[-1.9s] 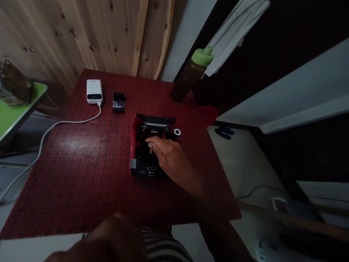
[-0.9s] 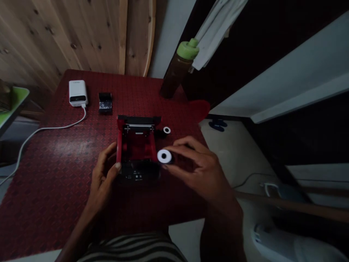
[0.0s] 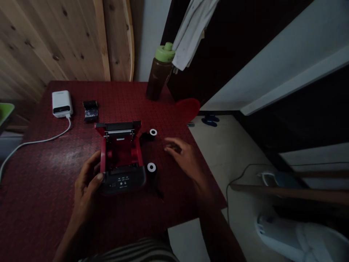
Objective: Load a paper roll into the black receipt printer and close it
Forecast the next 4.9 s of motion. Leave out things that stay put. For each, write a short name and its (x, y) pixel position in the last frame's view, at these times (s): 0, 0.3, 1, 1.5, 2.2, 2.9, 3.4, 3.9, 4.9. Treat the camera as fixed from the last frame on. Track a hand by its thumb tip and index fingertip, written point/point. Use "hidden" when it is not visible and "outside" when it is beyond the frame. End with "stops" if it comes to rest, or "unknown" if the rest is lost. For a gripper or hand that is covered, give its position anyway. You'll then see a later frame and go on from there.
black and red receipt printer: (122, 160) (123, 161) (128, 158) (129, 157) (128, 160) (125, 160) (126, 161) (126, 160) (126, 164)
black paper roll with white end: (152, 135) (153, 136) (122, 153) (121, 155) (122, 159) stops
left hand: (103, 171)/(101, 153) (103, 170)/(101, 153) (102, 173)/(103, 155) (103, 173)/(102, 155) (103, 172)/(103, 157) (105, 147)/(103, 145) (109, 164)/(104, 145) (105, 171)/(102, 154) (106, 171)/(102, 154)
right hand: (164, 149)/(161, 142) (147, 137)/(151, 133) (126, 160)/(119, 152) (125, 156)/(119, 155) (121, 166)/(118, 175) (125, 176)/(120, 177) (129, 177)/(121, 177) (140, 180)/(140, 164) (136, 188)/(145, 161)

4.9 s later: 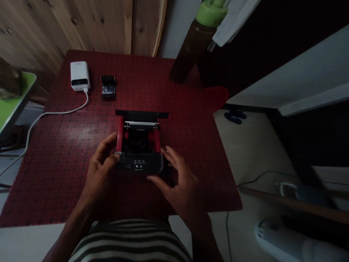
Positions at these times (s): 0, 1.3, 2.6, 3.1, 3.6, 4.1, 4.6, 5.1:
black paper roll with white end: (166, 160) (166, 160) (180, 153) (135, 141) (137, 139) (134, 143) (137, 142) (137, 142)
black paper roll with white end: (139, 144) (178, 125) (167, 126) stops
left hand: (121, 151)/(118, 133) (118, 152)/(118, 135) (118, 151)/(117, 135) (118, 152)/(118, 135) (118, 152)/(118, 135) (119, 152)/(118, 135) (111, 108)/(114, 99) (124, 141)/(116, 123)
right hand: (151, 172)/(164, 147) (171, 131)/(171, 120) (175, 157)/(174, 147) (143, 143)/(135, 144) (142, 137)/(136, 139) (140, 150)/(130, 157) (142, 151)/(141, 161) (146, 159)/(141, 165)

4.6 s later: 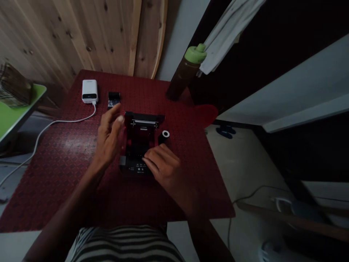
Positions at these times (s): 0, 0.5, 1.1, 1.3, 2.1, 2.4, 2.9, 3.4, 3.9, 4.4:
black paper roll with white end: (140, 148) (140, 148) (140, 148) (140, 148) (140, 148) (140, 148) (140, 148) (140, 145) (143, 147) (172, 170)
left hand: (123, 118)/(124, 111) (130, 147)/(122, 131) (129, 149)/(125, 136) (124, 155)/(123, 142) (126, 154)/(124, 142) (125, 155)/(123, 142) stops
right hand: (145, 156)/(144, 165) (149, 162)/(144, 167) (148, 167)/(146, 158) (152, 174)/(163, 156) (147, 174)/(155, 159) (150, 177)/(158, 159) (153, 137)/(150, 136) (141, 148)/(137, 145) (145, 149)/(144, 146) (169, 173)/(165, 169)

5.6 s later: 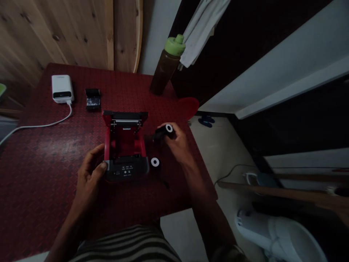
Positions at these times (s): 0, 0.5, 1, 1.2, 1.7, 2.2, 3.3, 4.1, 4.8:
black paper roll with white end: (166, 131) (128, 146) (125, 144) (125, 144) (124, 146) (123, 148) hidden hidden hidden
left hand: (106, 160)/(105, 145) (106, 161)/(106, 148) (106, 161)/(106, 147) (106, 161)/(106, 147) (106, 161)/(106, 147) (106, 160)/(106, 147) (110, 143)/(104, 132) (109, 155)/(105, 141) (109, 160)/(105, 144)
right hand: (158, 134)/(159, 128) (133, 152)/(124, 148) (130, 146)/(120, 143) (128, 145)/(120, 144) (130, 145)/(120, 148) (130, 153)/(122, 165) (134, 165)/(127, 165) (141, 170)/(139, 157) (137, 175)/(146, 156)

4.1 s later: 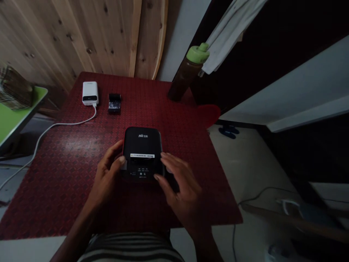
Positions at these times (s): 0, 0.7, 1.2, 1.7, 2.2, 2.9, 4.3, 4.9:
black paper roll with white end: hidden hidden hidden hidden hidden (171, 172) (158, 154) (139, 145)
black paper roll with white end: hidden hidden (142, 151) (140, 147) (140, 146) (176, 129) (168, 133) (168, 133)
right hand: (157, 173)/(157, 159) (152, 178)/(162, 160) (155, 180)/(163, 161) (142, 148)/(136, 150) (141, 150)/(138, 146) (170, 130)/(174, 125) (159, 158)/(151, 151) (143, 144)/(138, 147)

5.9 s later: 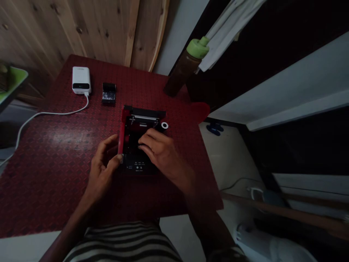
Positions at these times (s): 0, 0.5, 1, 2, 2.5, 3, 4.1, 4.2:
left hand: (122, 151)/(118, 136) (126, 116)/(125, 122) (127, 144)/(120, 129) (123, 153)/(120, 135) (124, 152)/(120, 136) (122, 154)/(120, 137) stops
right hand: (140, 145)/(136, 150) (144, 154)/(142, 156) (143, 161)/(145, 157) (142, 172)/(149, 156) (143, 172)/(150, 156) (159, 167)/(163, 150) (139, 142)/(137, 141) (143, 144)/(140, 141)

